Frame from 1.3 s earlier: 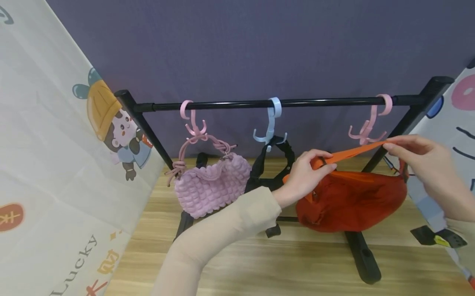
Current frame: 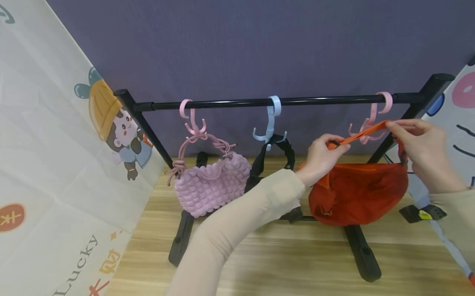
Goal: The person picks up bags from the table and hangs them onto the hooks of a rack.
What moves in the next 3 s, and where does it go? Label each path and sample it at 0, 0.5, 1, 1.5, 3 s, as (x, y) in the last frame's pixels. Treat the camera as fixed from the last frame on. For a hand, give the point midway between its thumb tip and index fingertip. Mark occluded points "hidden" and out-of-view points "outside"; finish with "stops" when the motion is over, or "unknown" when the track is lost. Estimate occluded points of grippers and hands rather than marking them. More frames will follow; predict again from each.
orange-red waist bag: (358, 192) (353, 196) (350, 198) (349, 198) (349, 187)
left hand: (352, 143) (349, 145) (344, 146) (346, 152) (328, 165)
right hand: (394, 123) (389, 130) (384, 133) (379, 137) (384, 137)

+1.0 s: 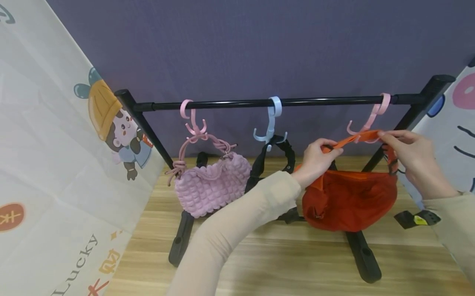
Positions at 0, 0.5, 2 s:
orange-red waist bag: (350, 198) (350, 199) (350, 188)
left hand: (345, 147) (346, 153) (328, 165)

